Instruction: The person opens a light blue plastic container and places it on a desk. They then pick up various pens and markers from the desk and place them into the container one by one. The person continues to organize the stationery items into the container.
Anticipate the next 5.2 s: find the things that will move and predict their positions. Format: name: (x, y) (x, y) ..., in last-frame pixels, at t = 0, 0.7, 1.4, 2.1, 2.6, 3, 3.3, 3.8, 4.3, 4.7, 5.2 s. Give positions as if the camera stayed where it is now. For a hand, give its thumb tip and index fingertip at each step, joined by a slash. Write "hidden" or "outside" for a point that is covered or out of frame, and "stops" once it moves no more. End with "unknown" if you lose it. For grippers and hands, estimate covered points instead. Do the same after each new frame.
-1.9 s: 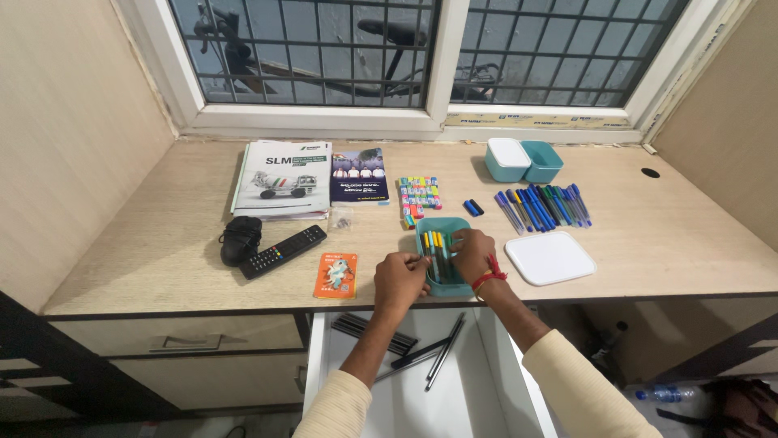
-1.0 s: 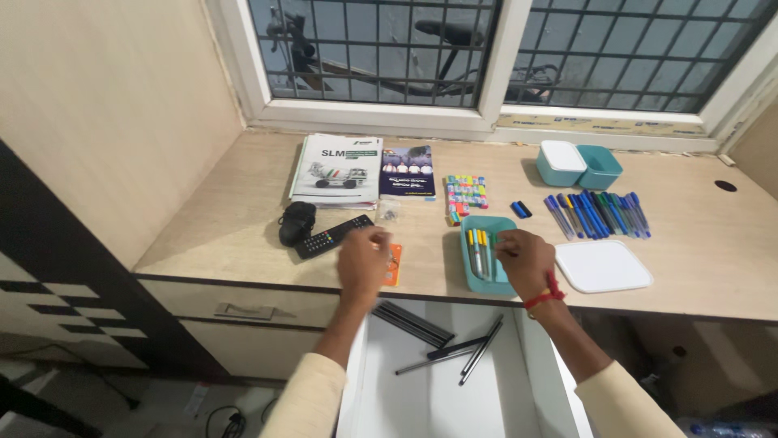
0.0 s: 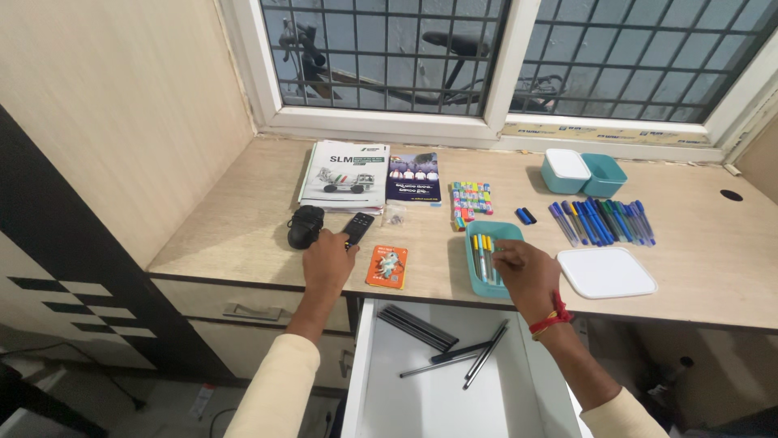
small white and teal keychain: (388, 264) (388, 264) (388, 264) (395, 257) (398, 249) (420, 220) (433, 214) stops
left hand: (357, 248)/(346, 240) (366, 248)/(347, 247) (369, 241)/(351, 240) (401, 264)/(390, 254) (404, 253)/(393, 254) (428, 224)/(413, 223) (441, 217)/(424, 218) (440, 217)/(425, 215) (440, 217)/(428, 215) (434, 234)/(428, 235) (485, 264)/(473, 254)
right hand: (496, 262)/(498, 245) (500, 266)/(502, 251) (499, 266)/(501, 251) (503, 267)/(505, 252) (507, 268)/(509, 254) (516, 270)/(519, 257) (519, 271)/(522, 258) (518, 274)/(521, 260) (525, 272)/(527, 257) (532, 286)/(538, 272) (510, 252)/(508, 240)

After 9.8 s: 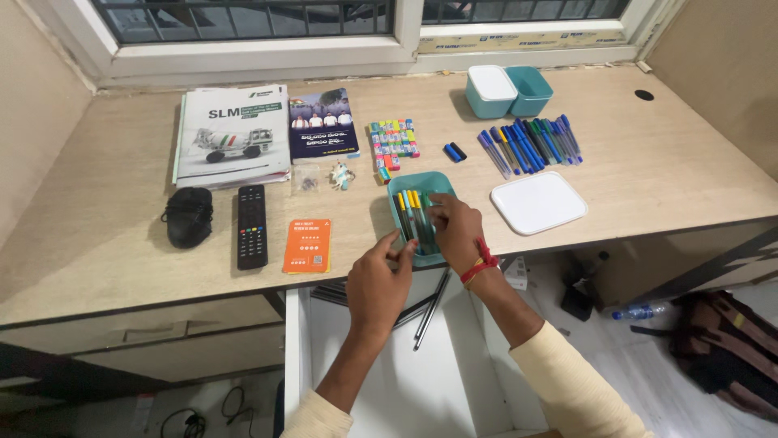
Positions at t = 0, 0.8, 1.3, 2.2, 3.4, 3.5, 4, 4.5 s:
purple-capped pen: (491, 155) (491, 155) (491, 155) (496, 148) (428, 161) (425, 165) (431, 215) (425, 218)
left hand: (414, 245)/(400, 232) (470, 164)/(463, 164) (489, 142)/(493, 153) (492, 148)/(495, 153) (423, 174)/(428, 174) (419, 181)/(426, 181) (401, 223)/(384, 212) (397, 234)/(385, 219)
right hand: (437, 214)/(431, 196) (516, 157)/(515, 149) (502, 164)/(505, 163) (499, 165)/(503, 163) (434, 185)/(431, 188) (434, 191)/(431, 194) (448, 237)/(457, 227) (439, 240)/(446, 236)

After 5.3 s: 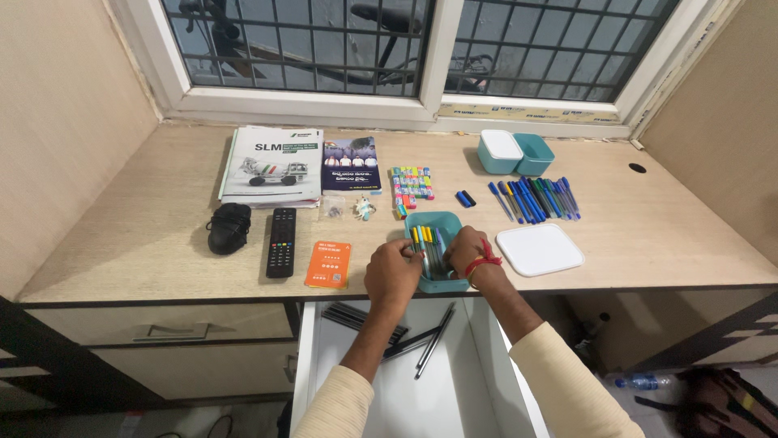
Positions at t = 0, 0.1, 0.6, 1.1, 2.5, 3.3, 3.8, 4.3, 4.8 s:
thick blue marker: (519, 202) (519, 202) (519, 202) (519, 202) (519, 202) (517, 201) (496, 186) (470, 195) (460, 234)
left hand: (421, 256)/(411, 242) (420, 256)/(411, 242) (421, 249)/(413, 240) (453, 223)/(448, 214) (534, 236)/(523, 212) (534, 239)/(525, 219) (532, 236)/(516, 214) (501, 243)/(487, 223) (483, 276)/(480, 267)
right hand: (458, 277)/(450, 263) (457, 277)/(449, 260) (449, 253)/(449, 248) (482, 213)/(484, 208) (532, 211)/(540, 213) (525, 209)/(534, 209) (504, 204)/(508, 204) (479, 213)/(483, 214) (465, 249)/(474, 248)

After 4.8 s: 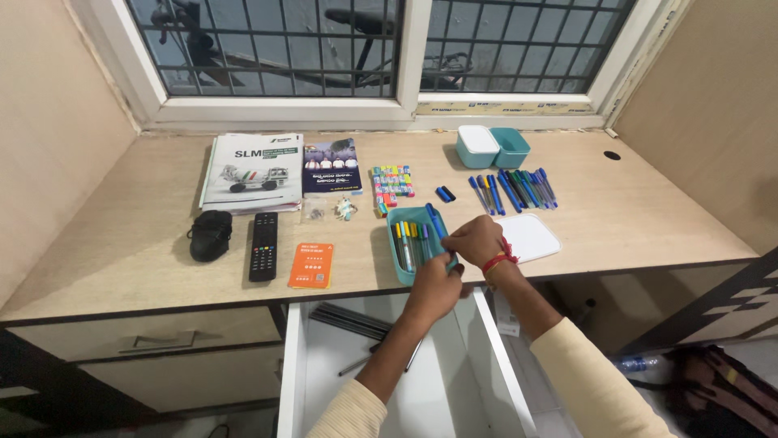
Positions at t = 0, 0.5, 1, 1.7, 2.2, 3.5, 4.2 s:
thick blue marker: (439, 227) (439, 244) (431, 243) (426, 242) (427, 242) (435, 243) (435, 243)
left hand: (461, 266)/(459, 258) (459, 283)/(459, 268) (422, 256)/(425, 255) (404, 251)/(405, 248) (404, 251)/(405, 248) (446, 257)/(448, 255) (495, 251)/(495, 248)
right hand: (444, 242)/(453, 241) (444, 254)/(461, 250) (434, 248)/(451, 244) (433, 244)/(439, 244) (433, 250)/(428, 249) (469, 223)/(469, 218) (513, 201)/(512, 198)

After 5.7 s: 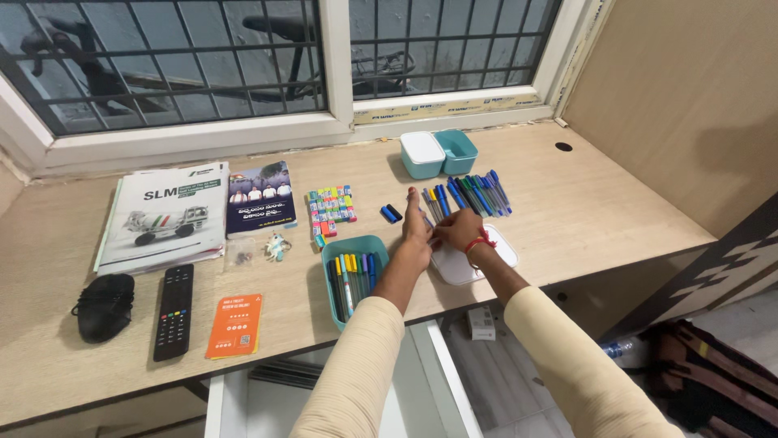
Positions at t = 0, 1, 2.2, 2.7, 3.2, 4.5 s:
blue-capped ballpoint pen: (427, 220) (385, 198) (374, 281) (376, 280) (377, 283) hidden
left hand: (411, 190)/(421, 213) (392, 212)/(395, 216) (370, 283)/(362, 275) (366, 284)/(360, 277) (366, 283)/(366, 278) (364, 276)/(368, 275)
right hand: (435, 231)/(441, 226) (408, 240)/(407, 235) (382, 301)/(383, 301) (385, 291)/(383, 291) (382, 285)/(374, 281) (396, 267)/(392, 254)

